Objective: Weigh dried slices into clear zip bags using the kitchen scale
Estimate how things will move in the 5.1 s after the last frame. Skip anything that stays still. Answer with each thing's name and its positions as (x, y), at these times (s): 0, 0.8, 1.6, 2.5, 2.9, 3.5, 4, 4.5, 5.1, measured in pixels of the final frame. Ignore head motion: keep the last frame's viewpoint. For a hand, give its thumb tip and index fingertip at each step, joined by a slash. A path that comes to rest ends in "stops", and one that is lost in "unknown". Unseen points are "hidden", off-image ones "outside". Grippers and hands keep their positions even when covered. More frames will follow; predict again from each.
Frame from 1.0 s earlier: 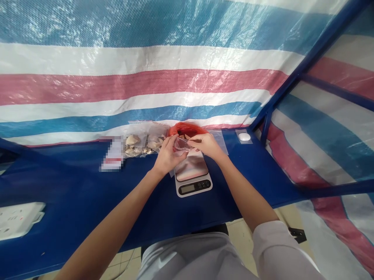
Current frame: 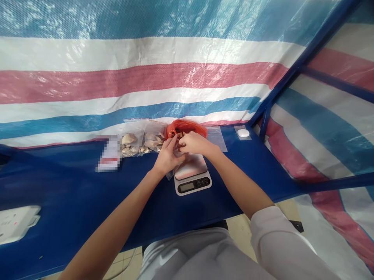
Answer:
clear zip bag: (177, 156) (176, 154) (167, 152) (166, 146) (167, 147) (167, 149) (168, 149) (170, 152) (171, 150)
large pale dried slice: hidden hidden hidden hidden hidden hidden (179, 131) (170, 139) (171, 138)
left hand: (186, 154)/(178, 134) (187, 151)/(180, 135) (175, 147)/(169, 135) (174, 140)/(168, 129) (176, 143)/(170, 130) (175, 143)/(171, 131) (178, 144)/(173, 132) (180, 145)/(176, 135) (179, 145)/(173, 130)
right hand: (183, 148)/(186, 153) (176, 145)/(173, 141) (177, 136)/(173, 134) (176, 138)/(175, 139) (178, 138)/(173, 137) (178, 134)/(177, 135) (176, 128)/(174, 127) (170, 140)/(167, 139) (172, 138)/(168, 138)

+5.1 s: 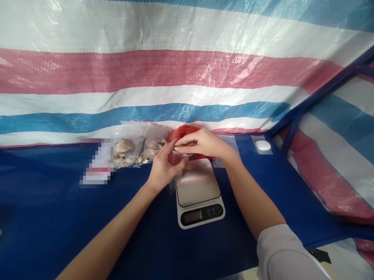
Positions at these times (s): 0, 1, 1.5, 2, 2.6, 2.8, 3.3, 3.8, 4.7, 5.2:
large pale dried slice: (178, 149) (178, 149) (178, 149) (175, 163) (170, 181) stops
small tan dried slice: hidden hidden hidden hidden hidden hidden (192, 146) (193, 146) (176, 156) hidden
left hand: (187, 158)/(180, 139) (186, 157)/(179, 137) (185, 156)/(178, 136) (188, 161)/(181, 138) (185, 155)/(181, 140) (185, 155)/(181, 141) (184, 155)/(181, 141) (185, 156)/(182, 142) (188, 161)/(188, 148) (185, 158)/(182, 142)

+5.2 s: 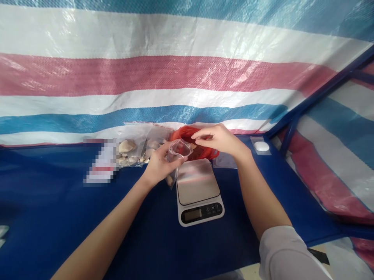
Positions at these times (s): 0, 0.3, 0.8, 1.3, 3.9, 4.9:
clear zip bag: (176, 160) (175, 160) (175, 159) (176, 161) (169, 157) (174, 160)
left hand: (186, 157)/(183, 142) (186, 156)/(181, 141) (185, 156)/(181, 141) (185, 156)/(181, 142) (179, 152)/(174, 136) (183, 156)/(180, 141)
right hand: (197, 141)/(190, 141) (194, 145)/(191, 147) (192, 147)/(190, 149) (191, 147)/(188, 148) unknown

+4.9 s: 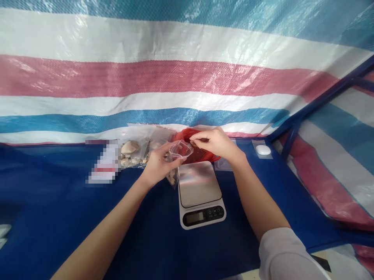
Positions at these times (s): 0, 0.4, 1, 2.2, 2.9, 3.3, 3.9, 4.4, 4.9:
clear zip bag: (176, 162) (178, 165) (178, 165) (190, 173) (200, 178) (206, 176) (203, 171) stops
small tan dried slice: (192, 142) (183, 154) hidden hidden hidden hidden hidden hidden hidden
left hand: (186, 158)/(183, 143) (190, 162)/(190, 152) (191, 162)/(189, 148) (194, 174)/(193, 155) (190, 186)/(185, 166) (192, 182)/(190, 166) (173, 186)/(171, 170) stops
right hand: (195, 141)/(190, 146) (189, 150)/(186, 159) unknown

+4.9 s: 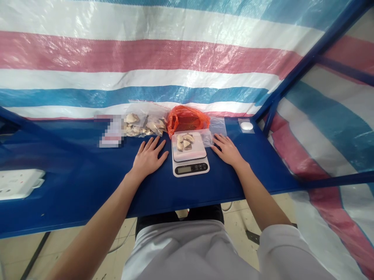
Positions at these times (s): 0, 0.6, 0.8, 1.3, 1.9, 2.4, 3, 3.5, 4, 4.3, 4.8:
clear zip bag: (192, 141) (192, 141) (192, 141) (192, 143) (191, 140) (199, 137) (193, 141) (190, 143) stops
left hand: (166, 152)/(165, 140) (166, 148)/(166, 140) (173, 146)/(174, 137) (180, 148)/(184, 139) (193, 124)/(193, 120) (199, 118)/(196, 121) (189, 117)/(189, 122) (183, 120)/(183, 122) (179, 122)/(179, 125) (180, 123)/(180, 128) (179, 125)/(179, 129)
right hand: (212, 146)/(210, 138) (216, 141)/(212, 135) (214, 138)/(211, 135) (207, 141)/(207, 138) (206, 126)/(202, 127) (207, 116)/(205, 114) (200, 117)/(199, 116) (195, 121)/(195, 124) (196, 122)/(196, 126) stops

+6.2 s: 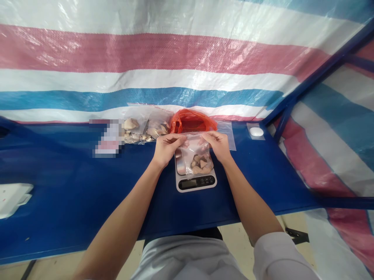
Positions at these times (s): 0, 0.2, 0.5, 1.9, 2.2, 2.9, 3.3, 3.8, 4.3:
left hand: (187, 138)/(185, 139) (187, 136)/(186, 138) (186, 137)/(185, 138) (186, 136)/(184, 137) (187, 137)/(185, 138) (192, 137)/(189, 139) (194, 139)/(192, 138) stops

